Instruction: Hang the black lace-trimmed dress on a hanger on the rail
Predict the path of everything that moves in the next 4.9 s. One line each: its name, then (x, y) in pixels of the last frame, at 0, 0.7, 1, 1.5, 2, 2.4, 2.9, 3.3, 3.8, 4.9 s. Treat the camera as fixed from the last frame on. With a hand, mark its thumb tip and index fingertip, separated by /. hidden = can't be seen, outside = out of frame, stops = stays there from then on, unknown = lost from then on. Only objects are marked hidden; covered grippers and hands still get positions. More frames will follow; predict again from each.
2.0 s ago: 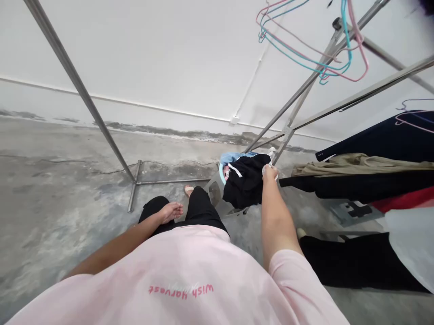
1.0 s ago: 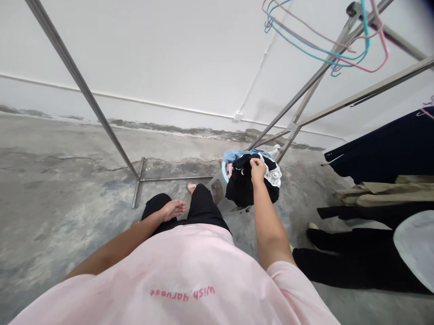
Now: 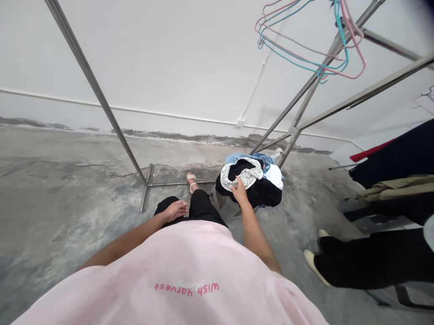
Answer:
black lace-trimmed dress: (251, 182) (251, 184) (251, 186) (248, 190) (236, 190) (235, 206) (236, 203) (231, 201) (226, 203) (207, 175)
pale pink wire hanger: (305, 36) (305, 36) (305, 36) (305, 36) (305, 36) (305, 36) (300, 28) outside outside (291, 105)
left hand: (188, 204)/(186, 205) (209, 189)/(206, 189) (232, 174)/(235, 166) (227, 166)/(227, 167) (221, 186)/(226, 183) (238, 189)/(240, 192) (239, 196)/(240, 193) (237, 190)/(237, 189) (233, 188)/(236, 187) (214, 151)/(219, 147)
right hand: (231, 187)/(236, 176) (227, 193)/(228, 193) (235, 200)/(240, 205) (247, 197)/(252, 208) (287, 161)/(277, 165) (308, 97)/(307, 96) (336, 37)/(342, 25) (344, 14)/(331, 22) (322, 51)/(312, 56) (253, 151)/(253, 156)

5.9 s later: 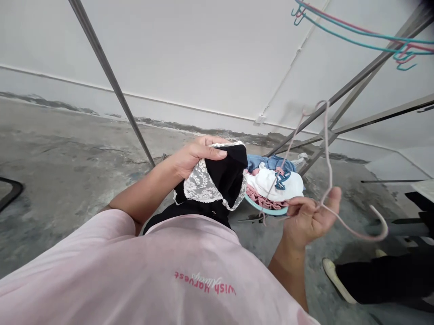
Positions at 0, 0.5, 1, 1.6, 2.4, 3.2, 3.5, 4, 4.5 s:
black lace-trimmed dress: (216, 181) (218, 184) (228, 186) (229, 190) (226, 198) (235, 194) (240, 198) (221, 178) (253, 176)
pale pink wire hanger: (337, 143) (339, 191) (261, 188) (260, 183) (259, 192) (284, 197) (275, 193) (249, 154) (282, 122)
left hand: (227, 157)/(238, 152) (234, 164)/(243, 160) (238, 166)/(246, 162) (221, 149)/(218, 147) (223, 156)/(231, 145) (205, 153)/(208, 146) (220, 175)/(226, 171) (191, 109)/(197, 112) (246, 209)/(245, 192)

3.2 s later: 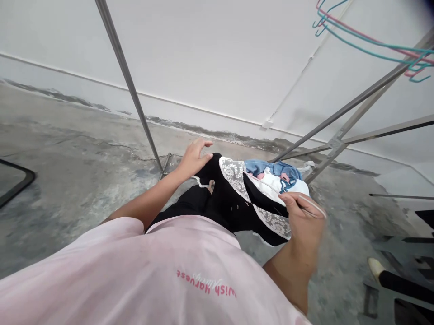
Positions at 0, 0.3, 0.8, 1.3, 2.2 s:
black lace-trimmed dress: (239, 197) (244, 202) (227, 180) (259, 179) (185, 91)
pale pink wire hanger: (292, 204) (284, 200) (258, 159) (295, 129) outside
left hand: (212, 154)/(214, 147) (225, 177)/(231, 174) (203, 110)/(208, 114) (252, 213)/(250, 196) outside
right hand: (281, 192)/(279, 198) (273, 192)/(270, 199) (274, 211)/(267, 202) (260, 183)/(268, 167) (211, 197)/(207, 186)

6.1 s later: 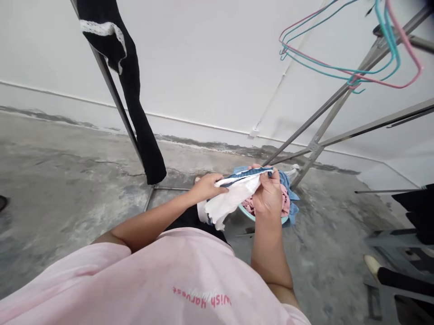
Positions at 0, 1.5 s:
white garment with blue trim: (232, 192) (168, 203)
left hand: (228, 190)/(224, 185) (184, 167)/(176, 174)
right hand: (262, 171)/(267, 170) (362, 57)/(379, 40)

